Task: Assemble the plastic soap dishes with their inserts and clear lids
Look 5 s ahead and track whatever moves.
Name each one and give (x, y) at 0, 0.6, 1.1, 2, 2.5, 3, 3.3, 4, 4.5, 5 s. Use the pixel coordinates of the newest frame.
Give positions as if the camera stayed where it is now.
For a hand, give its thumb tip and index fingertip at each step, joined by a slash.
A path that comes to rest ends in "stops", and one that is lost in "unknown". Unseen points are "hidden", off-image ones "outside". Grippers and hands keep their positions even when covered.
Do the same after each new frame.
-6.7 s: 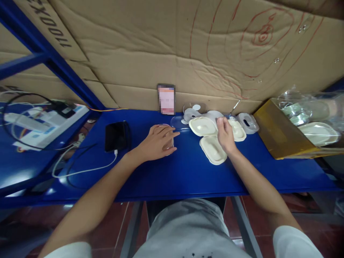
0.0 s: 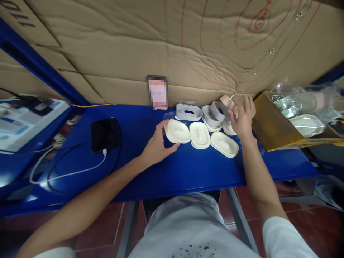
grey slotted soap dish insert: (218, 112) (218, 112) (218, 112) (218, 112) (218, 112) (216, 110) (190, 131) (182, 145) (183, 145) (184, 150)
cream soap dish base: (199, 135) (199, 135) (199, 135) (182, 149) (185, 151) (184, 151) (181, 148) (182, 156) (183, 158) (184, 161)
cream soap dish base: (224, 144) (224, 144) (224, 144) (228, 146) (232, 155) stops
pink slotted soap dish insert: (227, 102) (222, 109) stops
cream soap dish base: (177, 132) (219, 108) (240, 113) (235, 119) stops
left hand: (179, 144)/(170, 122) (180, 154)/(188, 141) (167, 135)/(162, 142) (174, 162)/(182, 151) (177, 164)/(183, 153) (177, 162)/(185, 142) (174, 157)/(175, 127) (175, 158)/(180, 139) (173, 156)/(182, 145) (176, 162)/(182, 144)
right hand: (227, 110)/(230, 101) (218, 119)/(211, 111) (225, 112)/(221, 109) (242, 149)/(246, 137) (227, 135)/(225, 125) (218, 124)/(218, 115) (204, 147)/(196, 138) (192, 158)/(186, 154) (190, 159)/(185, 155) (248, 151)/(249, 139)

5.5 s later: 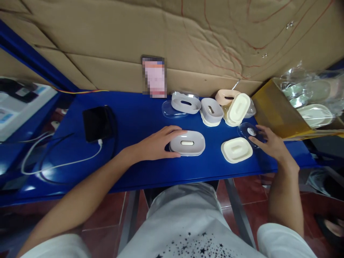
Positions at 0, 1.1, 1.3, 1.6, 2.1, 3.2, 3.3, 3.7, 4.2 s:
grey slotted soap dish insert: (188, 143) (185, 141) (184, 141) (184, 143) (176, 141) (132, 127) stops
cream soap dish base: (237, 150) (237, 150) (237, 150) (237, 150) (237, 150) (194, 136) (193, 135) (190, 147) hidden
grey slotted soap dish insert: (212, 110) (212, 110) (212, 110) (212, 110) (212, 110) (214, 114) (208, 124) (189, 137) (191, 138)
clear lid with sticker: (251, 133) (183, 140) (181, 139) (182, 141) (175, 139) (130, 124) stops
left hand: (180, 155)/(186, 132) (182, 156)/(184, 121) (181, 156)/(184, 122) (181, 156)/(187, 126) (169, 153)/(177, 130) (180, 149)/(185, 136) (179, 149)/(183, 128) (180, 151)/(185, 137) (170, 122)/(174, 113)
right hand: (251, 137)/(255, 127) (191, 155)/(183, 133) (191, 154)/(182, 133) (189, 156)/(180, 134) (246, 128)/(240, 109) (216, 130)/(214, 120) (215, 140)/(210, 130) (204, 148)/(195, 142) (202, 152)/(197, 145)

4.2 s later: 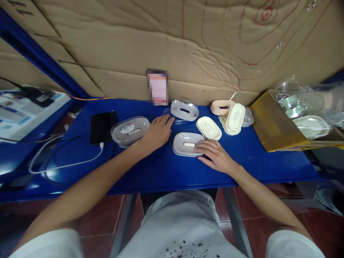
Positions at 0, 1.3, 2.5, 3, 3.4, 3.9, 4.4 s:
grey slotted soap dish insert: (189, 144) (190, 146) (188, 146) (178, 149) (140, 152) (136, 150) (136, 150)
grey slotted soap dish insert: (184, 110) (184, 110) (184, 110) (184, 110) (186, 128) (189, 141) (190, 135)
cream soap dish base: (209, 128) (209, 128) (209, 128) (209, 128) (209, 128) (207, 127) (210, 140)
clear lid with sticker: (172, 117) (190, 143) (189, 143) (179, 147) (140, 149) (137, 148) (137, 148)
left hand: (169, 129)/(174, 120) (181, 152)/(183, 146) (180, 156)/(189, 145) (169, 159)/(175, 149) (140, 166)/(144, 153) (185, 152)/(187, 150) (185, 148)/(184, 147)
right hand: (199, 158)/(194, 152) (200, 159)/(195, 145) (199, 159)/(194, 147) (198, 150)/(192, 135) (189, 136)/(185, 131) (202, 131)/(204, 118) (206, 153)/(202, 126)

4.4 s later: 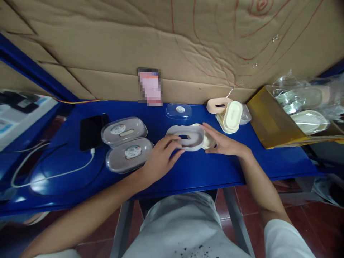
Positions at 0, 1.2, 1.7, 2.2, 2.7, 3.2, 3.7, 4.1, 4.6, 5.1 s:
grey slotted soap dish insert: (185, 138) (202, 130) (193, 139) (193, 141) (192, 146) (193, 141) stops
cream soap dish base: (208, 140) (195, 145) (195, 150) (195, 154) (195, 158) hidden hidden hidden hidden hidden
clear lid with sticker: (179, 111) (179, 111) (179, 111) (179, 111) (193, 118) (193, 139) stops
left hand: (182, 150)/(181, 149) (190, 152)/(188, 124) (189, 152)/(188, 133) (189, 154)/(191, 141) (187, 158)/(190, 134) (190, 154)/(184, 123) (189, 153)/(185, 126) (189, 153)/(187, 126) stops
right hand: (204, 154)/(199, 126) (208, 142)/(207, 129) (201, 152)/(200, 140) (199, 139)/(193, 132) (196, 130)/(196, 116) (202, 151)/(194, 136) (201, 151)/(192, 137) (200, 151)/(190, 138) (200, 151)/(189, 139) (200, 151)/(190, 136)

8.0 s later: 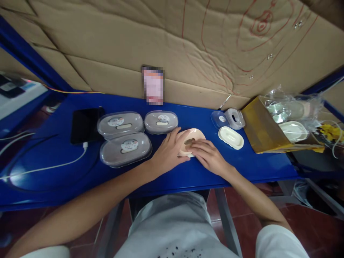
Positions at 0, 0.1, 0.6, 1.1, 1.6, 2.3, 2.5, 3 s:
pink slotted soap dish insert: (191, 142) (190, 144) (193, 147) (193, 149) (193, 147) stops
clear lid with sticker: (220, 119) (220, 119) (220, 119) (220, 119) (212, 119) (196, 143) stops
left hand: (187, 157)/(189, 132) (187, 156)/(190, 137) (186, 160)/(192, 143) (186, 160)/(193, 141) (186, 158)/(189, 131) (188, 158)/(188, 128) (188, 158)/(188, 129) (189, 158)/(190, 131)
right hand: (195, 155)/(186, 152) (192, 156)/(182, 152) (197, 163)/(186, 155) (224, 132)/(226, 121) (217, 127)/(217, 122) (200, 156)/(197, 137) (195, 158)/(191, 140) (195, 159)/(190, 140)

